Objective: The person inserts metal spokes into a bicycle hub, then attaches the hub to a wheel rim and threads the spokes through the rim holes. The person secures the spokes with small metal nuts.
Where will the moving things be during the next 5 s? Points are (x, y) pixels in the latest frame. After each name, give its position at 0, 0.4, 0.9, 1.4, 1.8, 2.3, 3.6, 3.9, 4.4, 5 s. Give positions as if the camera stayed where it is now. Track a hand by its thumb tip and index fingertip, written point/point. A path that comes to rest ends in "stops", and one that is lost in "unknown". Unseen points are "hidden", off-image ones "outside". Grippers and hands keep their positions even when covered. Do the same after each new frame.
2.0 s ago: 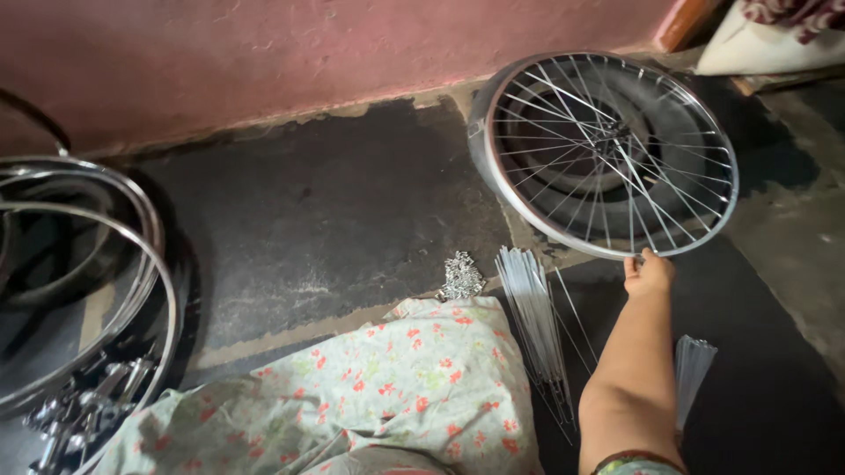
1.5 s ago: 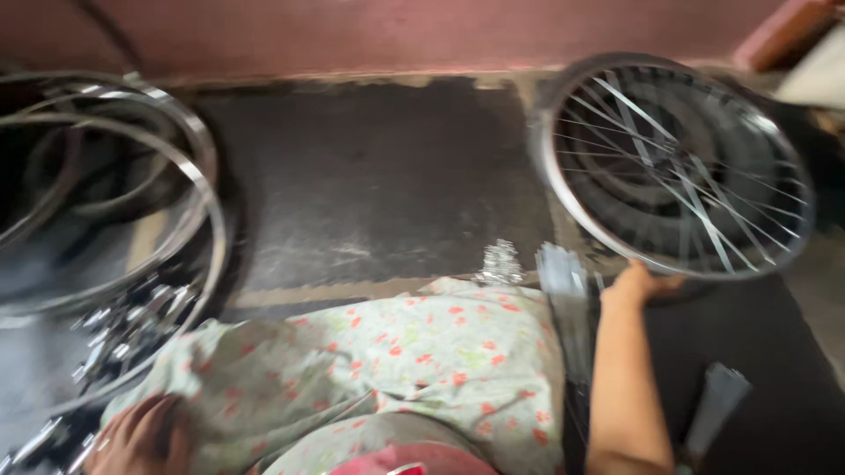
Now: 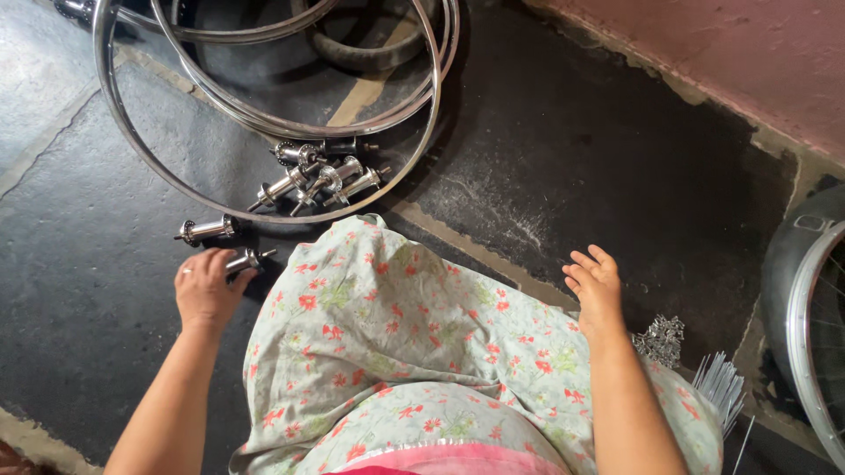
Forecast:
chrome bicycle hub: (242, 263) (253, 249) (409, 225) (440, 229) (443, 227) (447, 233) (441, 226) (448, 227) (445, 227) (443, 232)
handful of metal spokes: hidden hidden hidden hidden hidden (750, 450) (722, 253) (668, 249) (662, 243) (618, 250)
left hand: (264, 259)/(233, 231) (271, 244)/(254, 235) (429, 223)/(426, 212) (461, 232)/(459, 217) (464, 241)/(463, 221) (467, 246)/(469, 226) (465, 235)/(463, 215) (472, 237)/(469, 217) (467, 237)/(465, 208) (466, 243)/(463, 213)
right hand: (571, 262)/(588, 239) (588, 256)/(607, 229) (715, 334)/(719, 327) (678, 430)/(714, 454) (686, 422)/(689, 426) (741, 453)/(734, 452) (702, 281)/(720, 235) (652, 246)/(664, 226) (620, 238)/(621, 238) (592, 237)/(599, 232)

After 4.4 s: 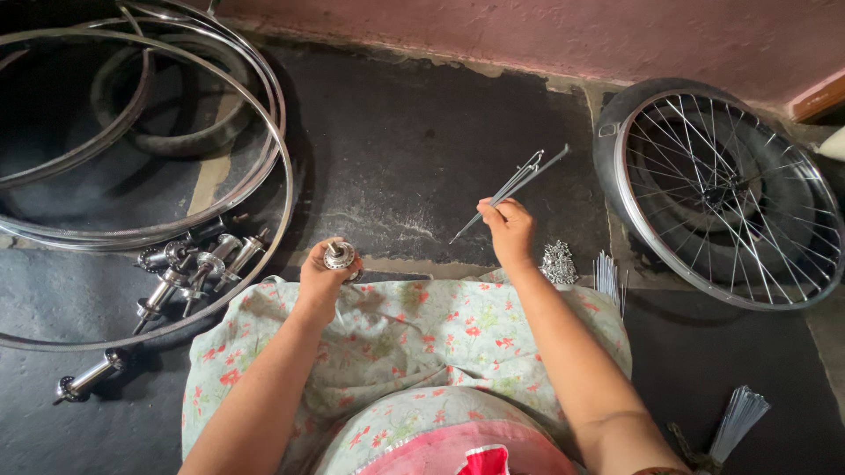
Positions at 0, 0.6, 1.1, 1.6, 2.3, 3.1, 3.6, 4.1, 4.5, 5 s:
chrome bicycle hub: (339, 257) (340, 262) (336, 260) (338, 259) (379, 259) (377, 261) (380, 263) (383, 265) (370, 255) (361, 250)
handful of metal spokes: (508, 190) (486, 210) (499, 204) (468, 206) (497, 257) (477, 280) (476, 284) (446, 288) (446, 252) (476, 267)
left hand: (362, 256)/(349, 233) (363, 262)/(350, 238) (361, 264)/(347, 240) (365, 265)/(347, 235) (398, 264)/(384, 251) (393, 269)/(384, 253) (392, 269)/(383, 253) (394, 270)/(386, 253) (389, 259)/(376, 244) (381, 251)/(370, 244)
right hand: (479, 200)/(480, 200) (462, 209)/(465, 203) (469, 201)/(486, 191) (450, 216)/(456, 205) (447, 251)/(463, 245) (431, 269)/(442, 261) (434, 272)/(442, 264) (429, 278)/(428, 270) (441, 242)/(441, 237) (435, 256)/(449, 253)

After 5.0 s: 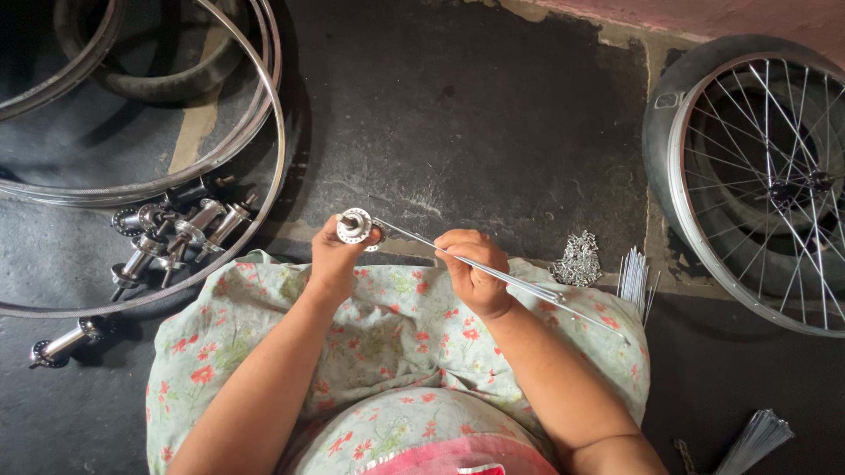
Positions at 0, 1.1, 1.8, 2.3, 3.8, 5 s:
chrome bicycle hub: (357, 228) (365, 231) (359, 228) (366, 233) (372, 236) (377, 236)
handful of metal spokes: (482, 268) (485, 295) (469, 310) (462, 317) (484, 302) (468, 316)
left hand: (378, 231)/(367, 222) (375, 235)/(369, 219) (377, 232)/(363, 219) (380, 236)/(372, 217) (376, 242)/(379, 218) (383, 240)/(385, 218)
right hand: (436, 249)/(452, 249) (442, 267)/(449, 265) (431, 272)/(439, 275) (427, 277)/(431, 278) (431, 272)/(449, 270) (430, 282)/(434, 279)

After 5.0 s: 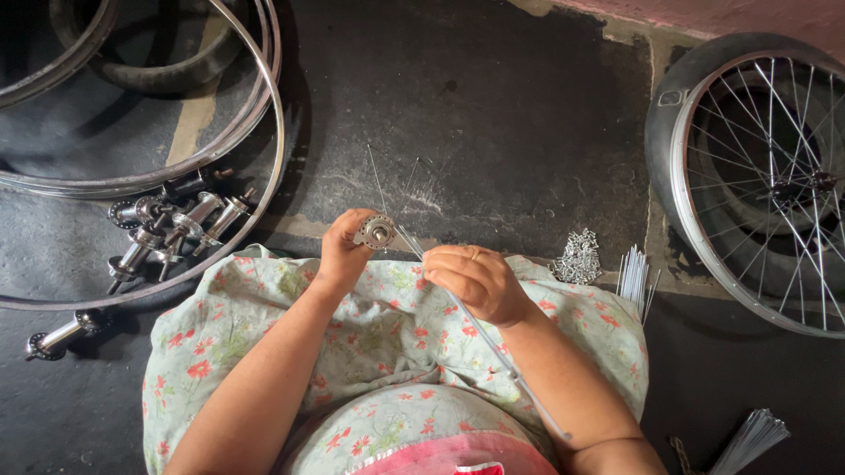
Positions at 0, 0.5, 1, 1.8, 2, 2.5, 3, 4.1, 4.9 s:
chrome bicycle hub: (376, 232) (374, 232) (366, 223) (353, 224) (346, 229) (409, 244) (421, 239) (411, 227) (408, 231)
handful of metal spokes: (467, 314) (427, 274) (461, 243) (520, 309) (538, 319) (643, 348) (637, 375) (572, 306) (650, 376)
left hand: (383, 236)/(385, 214) (385, 240)/(387, 210) (384, 229)/(377, 205) (357, 233)/(347, 195) (354, 240)/(337, 196) (410, 250)/(397, 204) (430, 258)/(422, 228) (400, 236)/(410, 196) (393, 241)/(412, 198)
right hand: (430, 279)/(434, 277) (434, 235)/(425, 227) (447, 220)/(447, 214) (469, 274)/(486, 276) (498, 293)/(516, 294) (650, 359)/(696, 360) (639, 383)/(690, 405) (549, 238)/(556, 232) (595, 339)/(624, 338)

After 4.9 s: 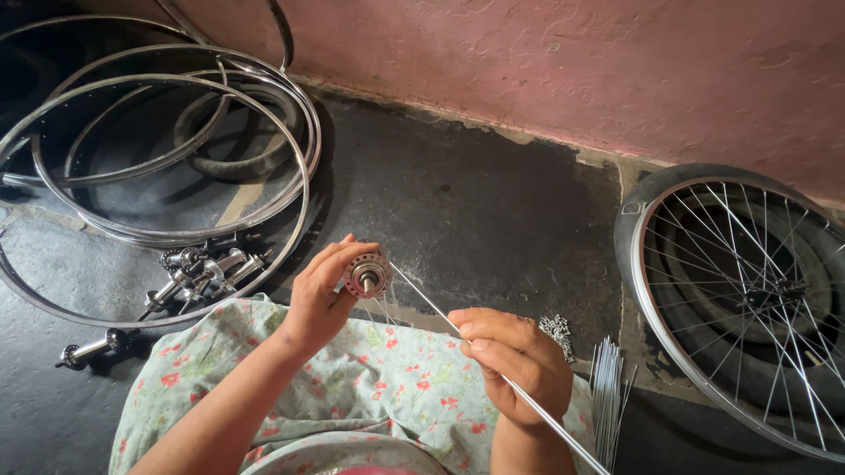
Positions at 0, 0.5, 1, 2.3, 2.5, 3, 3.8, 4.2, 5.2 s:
chrome bicycle hub: (367, 274) (370, 276) (376, 280) (380, 288) (382, 293) (387, 294) (381, 289) (375, 287) (384, 304)
handful of metal spokes: (502, 373) (498, 378) (505, 362) (504, 372) (496, 373) (481, 378) (457, 350) (379, 327) (392, 270)
left hand: (356, 283)/(369, 247) (358, 286)/(375, 246) (358, 292)/(382, 251) (363, 301)/(386, 264) (361, 304)/(388, 265) (367, 305)/(383, 262) (361, 299)/(372, 267) (360, 296)/(362, 264) (377, 325)/(371, 324)
right hand: (464, 342)/(480, 338) (465, 343)/(477, 346) (454, 324)/(465, 326) (456, 335)/(467, 329) (439, 325)/(448, 319) (425, 319)/(432, 314) (438, 282)/(431, 240) (395, 317)/(399, 279) (429, 279)/(422, 265)

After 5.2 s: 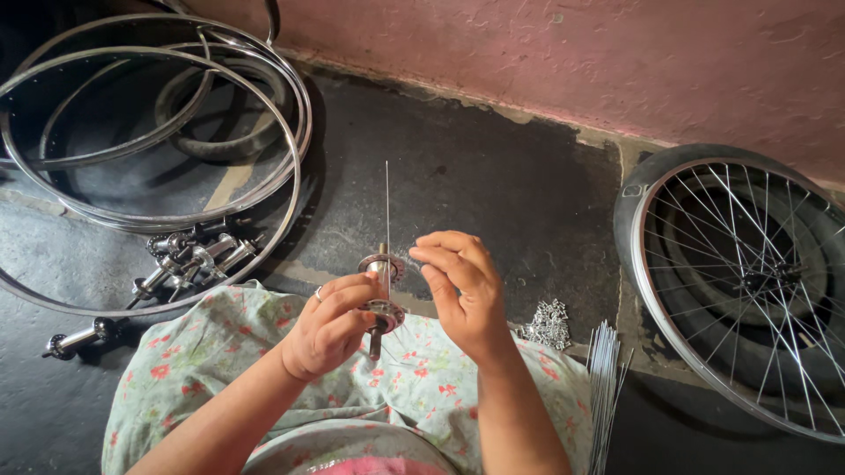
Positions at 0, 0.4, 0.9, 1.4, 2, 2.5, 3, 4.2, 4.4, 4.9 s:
chrome bicycle hub: (380, 293) (397, 327) (404, 334) (362, 275) (349, 262) (360, 270) (414, 291) (337, 214) (316, 202) (297, 206)
handful of metal spokes: (388, 257) (414, 274) (422, 291) (375, 331) (369, 368) (366, 341) (387, 336) hidden hidden hidden
left hand: (373, 314)/(367, 314) (385, 346)/(377, 350) (394, 361)/(388, 357) (352, 293)/(345, 294) (333, 284)/(341, 279) (346, 284)/(346, 269) (395, 295)/(409, 274) (333, 229)/(321, 220) (311, 218)/(301, 212) (293, 216)/(281, 207)
right hand: (426, 268)/(419, 253) (464, 218)/(460, 198) (474, 214)/(454, 188) (386, 367)/(388, 367) (388, 470)/outside (417, 291)/(412, 257) (377, 298)/(392, 232) (580, 342)/(608, 326) (613, 425)/(639, 428) (603, 429)/(615, 440)

